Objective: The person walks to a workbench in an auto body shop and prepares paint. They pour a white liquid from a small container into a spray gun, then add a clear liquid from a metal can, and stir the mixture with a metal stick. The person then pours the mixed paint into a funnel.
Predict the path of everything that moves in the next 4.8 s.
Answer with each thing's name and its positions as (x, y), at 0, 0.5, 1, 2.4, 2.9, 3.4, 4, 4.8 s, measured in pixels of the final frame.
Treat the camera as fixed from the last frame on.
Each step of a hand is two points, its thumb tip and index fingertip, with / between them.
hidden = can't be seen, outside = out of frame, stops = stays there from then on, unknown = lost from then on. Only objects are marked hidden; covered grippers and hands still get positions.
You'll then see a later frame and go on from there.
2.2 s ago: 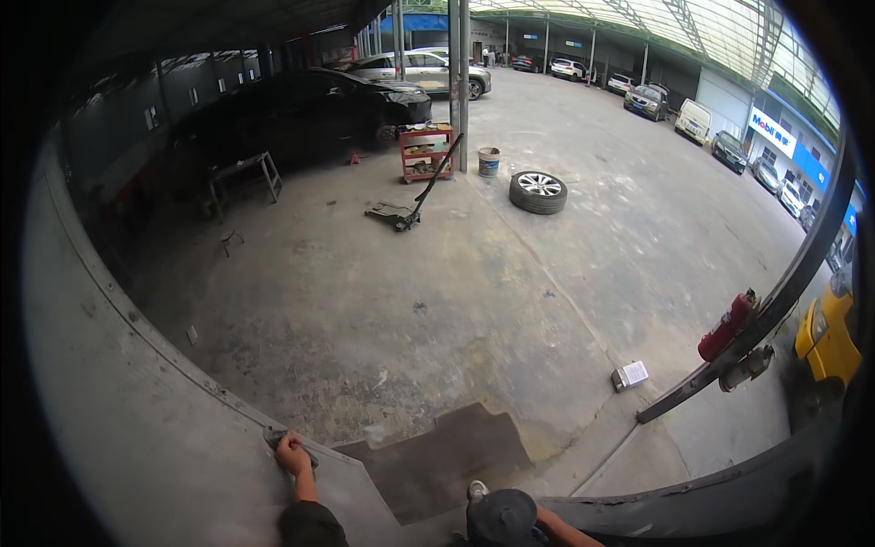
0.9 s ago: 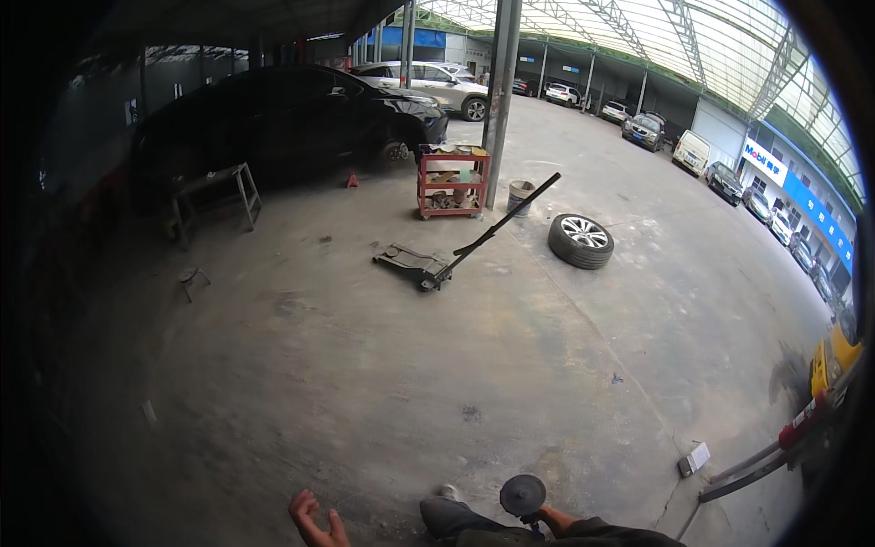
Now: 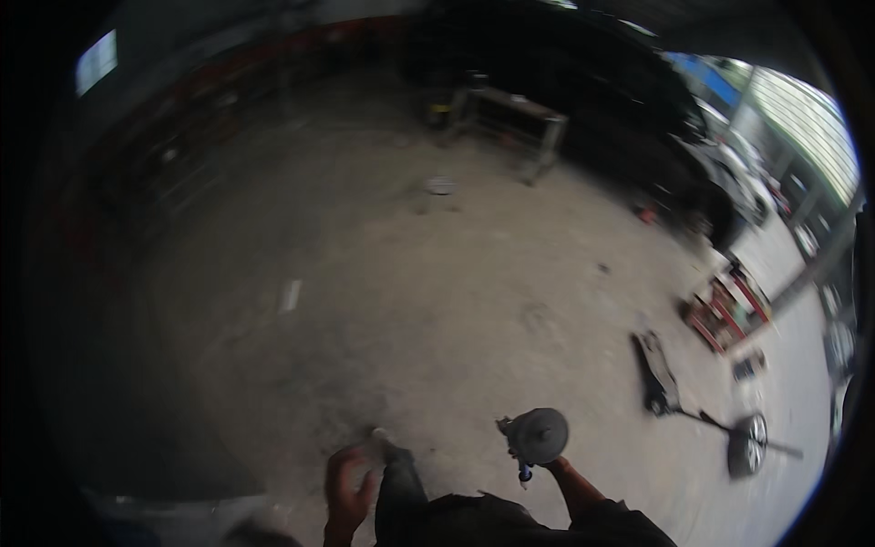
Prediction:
blue spray gun with grey cup: (529, 446) (335, 300) (257, 183) (233, 102) (224, 98) (200, 105) (172, 115) (139, 134)
round spray gun cup lid: (541, 433) (310, 266) (242, 171) (228, 93) (221, 90) (197, 95) (170, 106) (130, 119)
left hand: (368, 478)/(357, 463) (314, 270)/(314, 242) (246, 166)/(244, 155) (227, 90)/(231, 84) (223, 88)/(224, 85) (199, 95)/(199, 91) (171, 110)/(170, 108) (126, 127)/(126, 131)
right hand: (503, 448)/(500, 443) (339, 323)/(334, 322) (282, 208)/(278, 204) (238, 114)/(238, 114) (228, 107)/(228, 106) (207, 111)/(202, 111) (178, 120)/(173, 120) (145, 138)/(143, 139)

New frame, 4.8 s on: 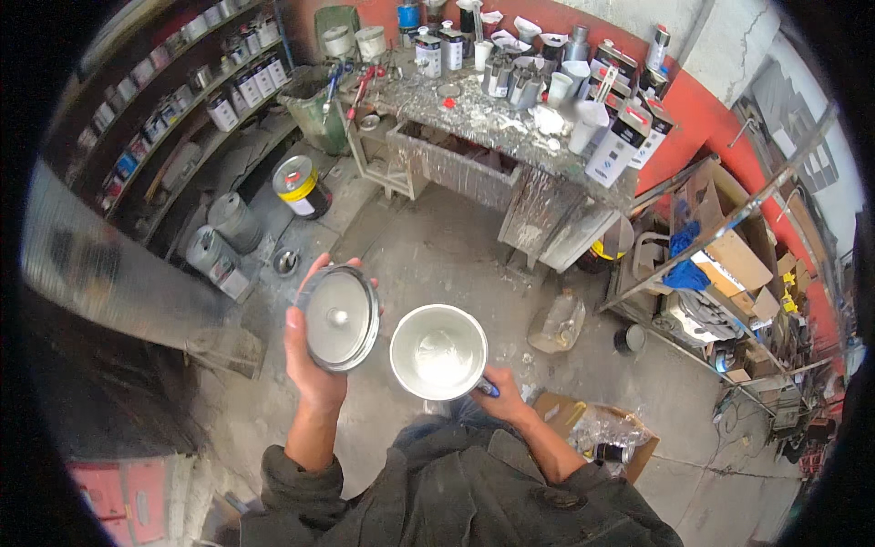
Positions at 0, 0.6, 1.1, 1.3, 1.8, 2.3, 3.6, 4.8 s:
blue spray gun with grey cup: (442, 358) (444, 135) (497, 114) (490, 111) (420, 70) (405, 56) (413, 56) (413, 56)
round spray gun cup lid: (338, 319) (367, 148) (474, 118) (482, 127) (480, 109) stops
clear plastic mixing cup: (581, 137) (581, 137) (581, 137) (581, 137) (581, 137) (581, 137) (581, 137) (450, 119)
slotted metal mixing stick: (604, 89) (604, 89) (604, 89) (604, 89) (604, 89) (604, 89) (604, 89) (460, 55)
white paper funnel: (592, 114) (592, 114) (592, 114) (592, 114) (592, 114) (592, 114) (592, 114) (467, 75)
left hand: (283, 308)/(328, 258) (340, 168)/(354, 172) (462, 125)/(463, 131) (473, 132)/(473, 137) (395, 154)/(399, 158) (371, 160)/(370, 150) (432, 138)/(434, 138) (465, 107)/(468, 98)
right hand: (462, 387)/(460, 362) (459, 211)/(461, 198) (477, 189)/(483, 190) (466, 188)/(474, 187) (414, 135)/(423, 134) (387, 110)/(406, 108) (566, 181)/(587, 188) (477, 95)/(483, 76)

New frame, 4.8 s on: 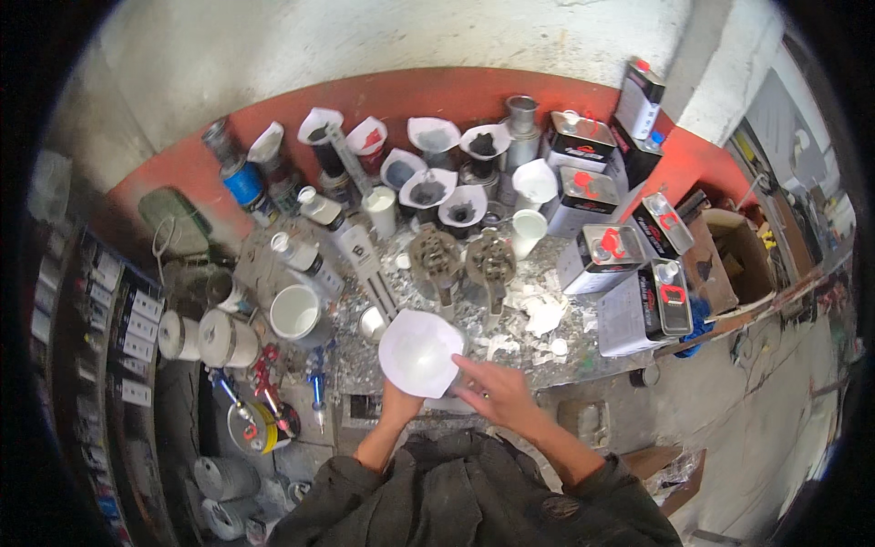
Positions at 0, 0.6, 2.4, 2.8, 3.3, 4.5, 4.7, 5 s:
clear plastic mixing cup: (414, 380) (405, 382) (405, 407) (388, 410) (429, 375) (589, 347) (599, 342) (608, 340)
slotted metal mixing stick: (369, 273) (356, 335) (360, 346) (338, 356) (385, 308) (623, 251) (636, 240) (646, 235)
white paper funnel: (421, 353) (374, 241) (288, 308) stops
silver paint can with pouring lid: (489, 267) (489, 267) (527, 330) (522, 325) (556, 368) (580, 335) (584, 327) (583, 325)
left hand: (436, 378)/(426, 350) (413, 398)/(382, 363) (430, 424)/(398, 391) (415, 427)/(382, 396) (444, 399)/(417, 355) (541, 381)/(529, 324) (549, 377)/(534, 318) (556, 375)/(540, 316)
right hand: (462, 390)/(456, 358) (397, 291)/(383, 275) (534, 358)/(544, 350) (543, 352)/(534, 359) (595, 342)/(587, 377) (641, 442)/(634, 407) (645, 449)/(638, 412) (644, 457)/(636, 417)

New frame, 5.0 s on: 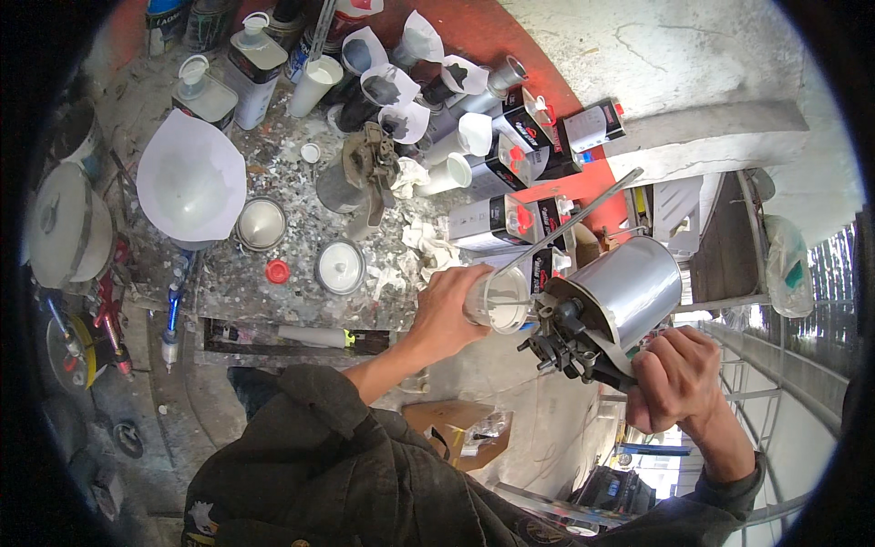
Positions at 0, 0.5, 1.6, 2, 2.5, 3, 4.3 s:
right hand: (643, 399)/(655, 371) (646, 398)/(659, 370) (639, 392)/(657, 377) (596, 409)/(653, 373) (627, 391)/(650, 372) (643, 396)/(654, 373) (631, 387)/(650, 374)

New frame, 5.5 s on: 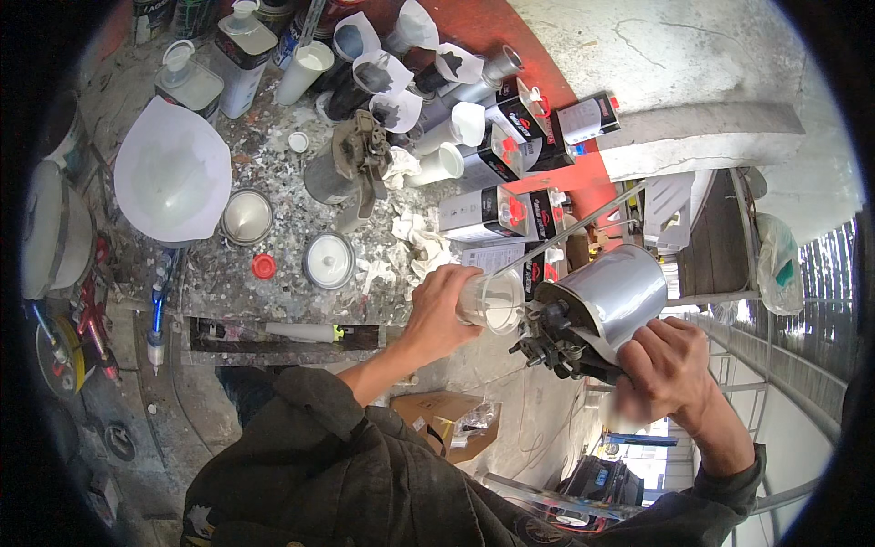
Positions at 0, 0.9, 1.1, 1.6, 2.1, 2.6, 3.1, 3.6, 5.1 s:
clear plastic mixing cup: (491, 301) (492, 303) (491, 303) (491, 306) (478, 317) (442, 338) (440, 334) (464, 329) (469, 323)
slotted metal mixing stick: (565, 235) (566, 235) (564, 236) (564, 238) (543, 249) (466, 266) (473, 259) (518, 264) (522, 261)
silver paint can with pouring lid: (599, 306) (600, 304) (598, 305) (597, 305) (591, 314) (578, 324) (578, 322) (573, 321) (565, 322)
left hand: (475, 327)/(476, 273) (476, 332)/(478, 274) (476, 332)/(478, 275) (478, 334)/(481, 277) (468, 344)/(473, 287) (442, 364)/(438, 309) (437, 363)/(432, 307) (453, 354)/(458, 301) (456, 348)/(462, 296)
right hand: (629, 382)/(644, 369) (634, 385)/(644, 365) (633, 383)/(643, 364) (631, 382)/(640, 364) (570, 418)/(627, 369) (565, 417)/(609, 382) (565, 399)/(605, 373) (579, 386)/(607, 371) (561, 400)/(601, 358)

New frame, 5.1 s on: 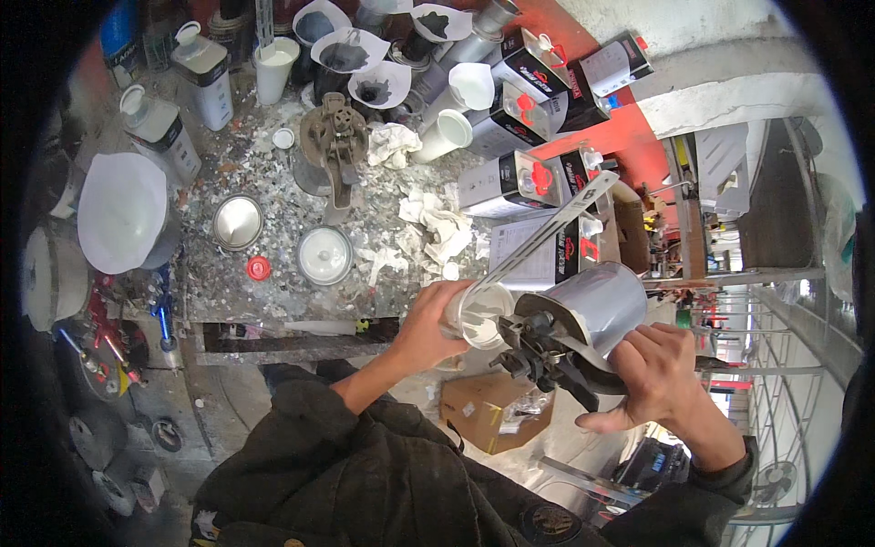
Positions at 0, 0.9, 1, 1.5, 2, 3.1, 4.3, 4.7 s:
clear plastic mixing cup: (481, 315) (430, 307) (431, 307) (415, 307) (259, 367) hidden (503, 305) (505, 308)
slotted metal mixing stick: (541, 238) (467, 222) (464, 221) (429, 212) (169, 302) hidden (525, 252) (527, 260)
silver paint can with pouring lid: (576, 323) (530, 339) (530, 339) (501, 337) (415, 189) (410, 175) stops
rectangular metal can with red handle: (545, 252) (545, 252) (545, 252) (545, 252) (545, 252) (559, 248) (583, 358) (576, 353)
left hand: (467, 343)/(470, 283) (421, 339)/(418, 277) (423, 340)/(420, 278) (415, 339)/(401, 281) (300, 382)/(245, 337) (378, 304)/(351, 247) (497, 325)/(498, 283) (501, 328)/(500, 284)
right hand: (570, 423)/(629, 369) (596, 369)/(581, 356) (600, 368)/(581, 358) (584, 355)/(541, 354) (441, 226)/(418, 225) (509, 256)/(552, 276) (560, 399)/(607, 364) (558, 401)/(602, 355)

